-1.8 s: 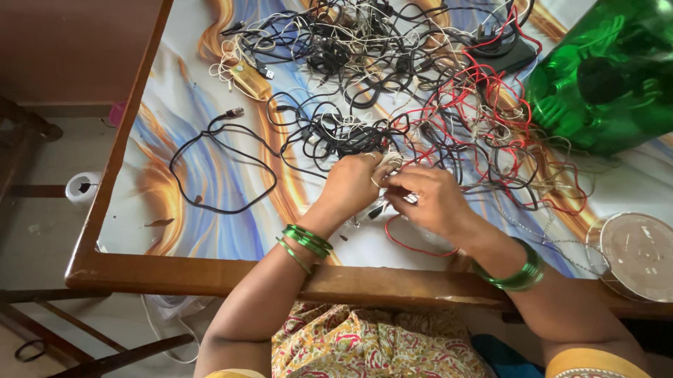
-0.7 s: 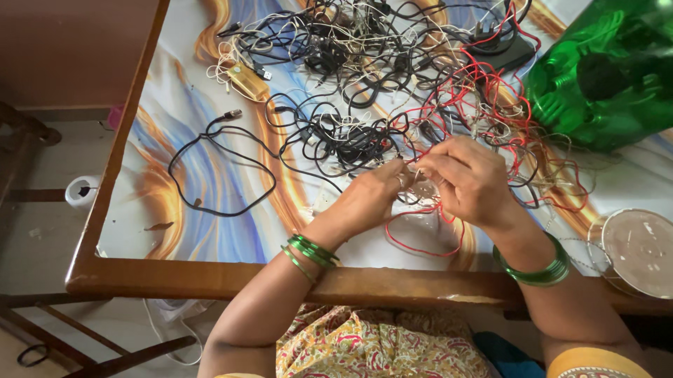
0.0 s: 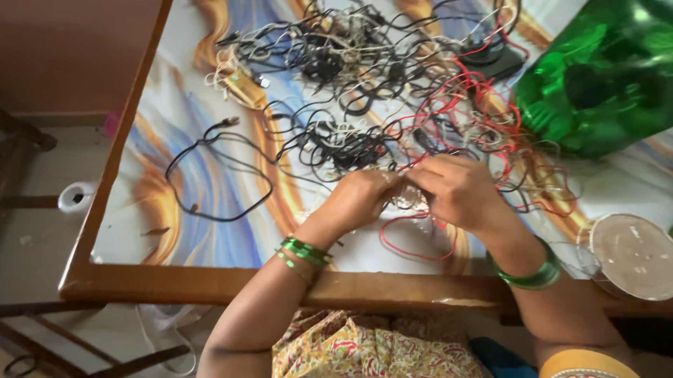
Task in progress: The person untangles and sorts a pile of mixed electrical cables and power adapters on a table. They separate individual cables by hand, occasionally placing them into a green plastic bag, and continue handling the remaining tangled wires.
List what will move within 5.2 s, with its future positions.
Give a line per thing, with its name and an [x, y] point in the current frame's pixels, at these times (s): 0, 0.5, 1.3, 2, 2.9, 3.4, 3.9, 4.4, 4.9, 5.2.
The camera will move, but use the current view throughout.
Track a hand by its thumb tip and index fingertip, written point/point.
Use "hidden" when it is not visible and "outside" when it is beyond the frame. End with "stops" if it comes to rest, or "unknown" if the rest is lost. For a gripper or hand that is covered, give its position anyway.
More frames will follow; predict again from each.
small white cable bundle: [408, 189] [407, 167] hidden hidden hidden hidden hidden hidden hidden hidden
black power adapter with cord: [355, 150] [355, 150] [355, 150] [355, 150] [354, 148] [363, 152] [344, 147] [278, 161] [286, 157] [291, 157]
red wire: [468, 131] [468, 131] [468, 131] [455, 125] [454, 134] [455, 134] [455, 134] [441, 148] [423, 158] [423, 158]
left hand: [390, 193]/[394, 190] [385, 164]/[391, 161] [392, 149]/[388, 149] [348, 168]/[336, 120] [356, 154]/[351, 131] [356, 177]/[351, 127] [323, 132]/[322, 123] [189, 113]/[178, 107] [265, 114]/[258, 95] [284, 112]/[277, 97]
right hand: [429, 187]/[411, 174] [404, 187]/[402, 159] outside [447, 172]/[437, 151] [405, 193]/[403, 178] [419, 168]/[422, 134] [402, 183]/[400, 172] [493, 137]/[503, 122] [431, 164]/[432, 132] [379, 171]/[379, 140]

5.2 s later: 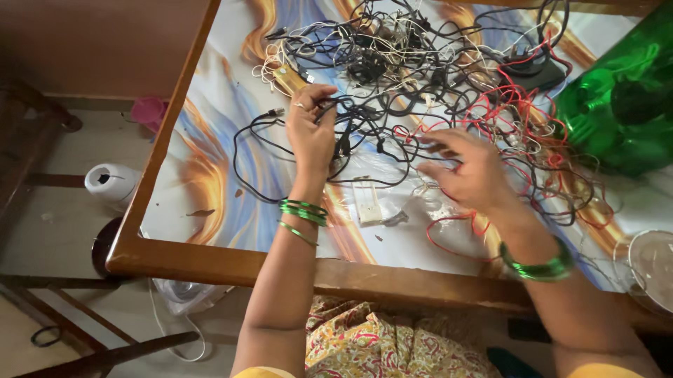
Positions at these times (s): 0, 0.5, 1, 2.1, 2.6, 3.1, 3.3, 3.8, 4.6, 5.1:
black USB cable: [265, 158] [343, 174] [452, 131] hidden [487, 195] [512, 191] [513, 195] [522, 199] [516, 162] [527, 155]
black power adapter with cord: [336, 149] [337, 154] [322, 181] [301, 179] [300, 180] [299, 182] [298, 184] [297, 186] [308, 198] [289, 187]
left hand: [334, 105]/[331, 89] [292, 93]/[300, 91] [213, 112]/[220, 111] [289, 98]/[286, 92] [287, 100]/[285, 92] [285, 103]/[282, 91] [278, 102]/[275, 90] [349, 135]/[354, 110] [364, 164]/[380, 133] [271, 132]/[263, 111]
right hand: [423, 170]/[426, 139] [477, 122]/[480, 119] outside unknown

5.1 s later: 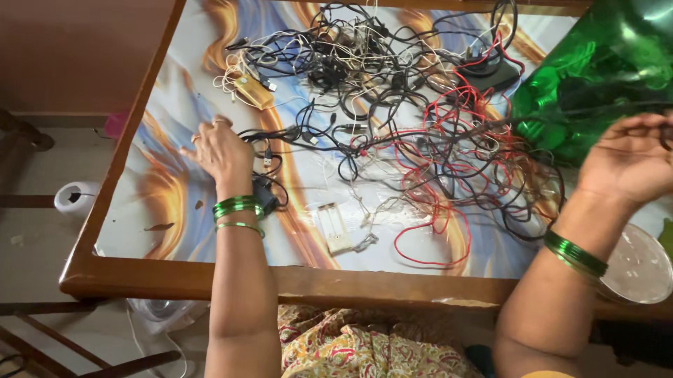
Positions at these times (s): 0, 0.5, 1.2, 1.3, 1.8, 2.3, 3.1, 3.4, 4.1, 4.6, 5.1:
black USB cable: [494, 147] [468, 152] [435, 159] [430, 161] [410, 168] [405, 164] [407, 165] [405, 166] [406, 164] [404, 168] [405, 177]
left hand: [240, 142]/[230, 122] [385, 188]/[379, 123] [384, 164]/[385, 148] [382, 162]/[381, 147] [389, 169]/[390, 153] [390, 166]/[391, 144] [392, 168]/[393, 147] [403, 173]/[405, 157] [391, 165]/[388, 140] [405, 178]/[400, 162] [400, 183]/[399, 176]
right hand: outside/[669, 125] [483, 146]/[441, 159] [481, 138]/[470, 128] [472, 141]/[462, 143] [416, 169]/[418, 155] [414, 175]/[411, 165] [414, 171]/[411, 163] [411, 175]/[406, 163] [409, 178]/[413, 169] [402, 178]/[405, 169] [418, 182]/[407, 170]

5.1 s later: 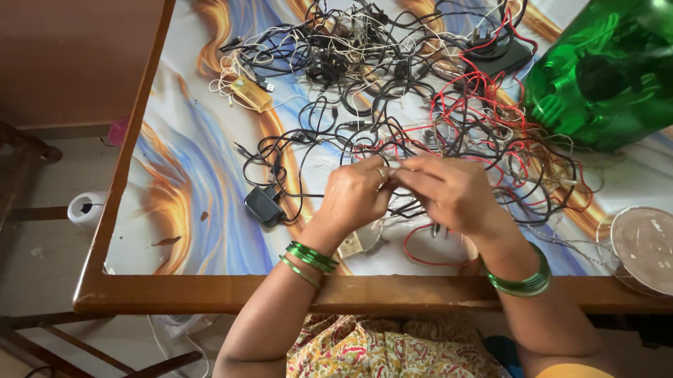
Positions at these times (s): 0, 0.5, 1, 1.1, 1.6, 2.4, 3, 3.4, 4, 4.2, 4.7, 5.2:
black USB cable: [400, 176] [423, 170] [413, 167] [415, 164] [410, 163] [412, 174] [428, 131] [398, 154] [413, 146] [401, 165] [394, 147] [365, 156]
left hand: [395, 182]/[394, 175] [393, 177]/[396, 158] [381, 158]/[375, 155] [378, 158]/[373, 155] [395, 175]/[392, 158] [374, 186]/[362, 182] [319, 135]/[351, 162] [289, 135]/[287, 140] [272, 124]/[257, 120] [302, 132]/[280, 126] [278, 133]/[298, 130] [148, 134]/[180, 124]
right hand: [413, 182]/[400, 170] [454, 146]/[455, 139] [454, 143]/[449, 140] [461, 139]/[452, 138] [431, 154]/[421, 151] [458, 148]/[465, 142] [530, 96]/[526, 103] [523, 97]/[547, 95] [552, 103]/[571, 82] [500, 133]/[509, 112] [576, 90]/[581, 99] outside

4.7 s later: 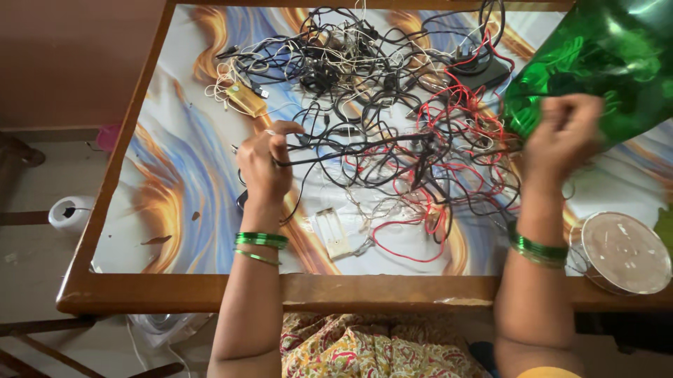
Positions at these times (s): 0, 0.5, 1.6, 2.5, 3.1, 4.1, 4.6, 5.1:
black USB cable: [389, 149] [360, 158] [412, 142] [405, 126] [428, 153] [431, 144] [377, 98] [574, 198]
left hand: [281, 131]/[298, 131] [146, 131]/[178, 121] [344, 154]/[323, 135] [189, 120]/[200, 123] [364, 165]/[355, 153] [379, 165]/[381, 163] [87, 73]/[99, 73] [166, 82]/[181, 82]
right hand: [552, 103]/[557, 111] [666, 124]/outside [454, 126]/[456, 124] [654, 108]/[639, 117] [497, 112]/[501, 115] [483, 111]/[487, 109] unknown

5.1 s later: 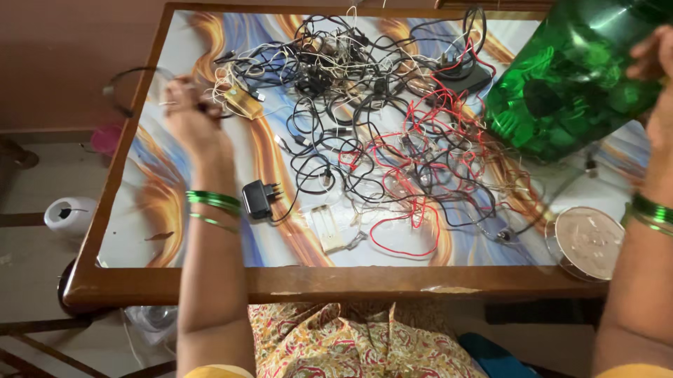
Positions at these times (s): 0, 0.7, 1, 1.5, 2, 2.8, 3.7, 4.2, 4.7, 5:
black USB cable: [547, 194] [521, 151] stops
black power adapter with cord: [257, 200] [257, 200] [257, 200] [257, 200] [257, 200] [324, 150] [414, 238] [335, 186] [313, 148] [302, 132]
left hand: [171, 83]/[185, 83] [281, 122]/[278, 107] [322, 126]/[323, 116] [311, 163]/[307, 163] [362, 168]/[368, 151] [339, 146]/[328, 138] [433, 260]/[395, 239] [339, 179]/[342, 162] [316, 141]/[304, 124] [288, 122]/[289, 111]
right hand: [663, 43]/[655, 40] [433, 157]/[415, 146] [419, 160]/[407, 158] [395, 165]/[383, 155] [390, 169]/[389, 152] [507, 134]/[514, 125] [498, 111]/[502, 109] [503, 116]/[508, 113] [364, 210]/[363, 175] [387, 187]/[386, 180]

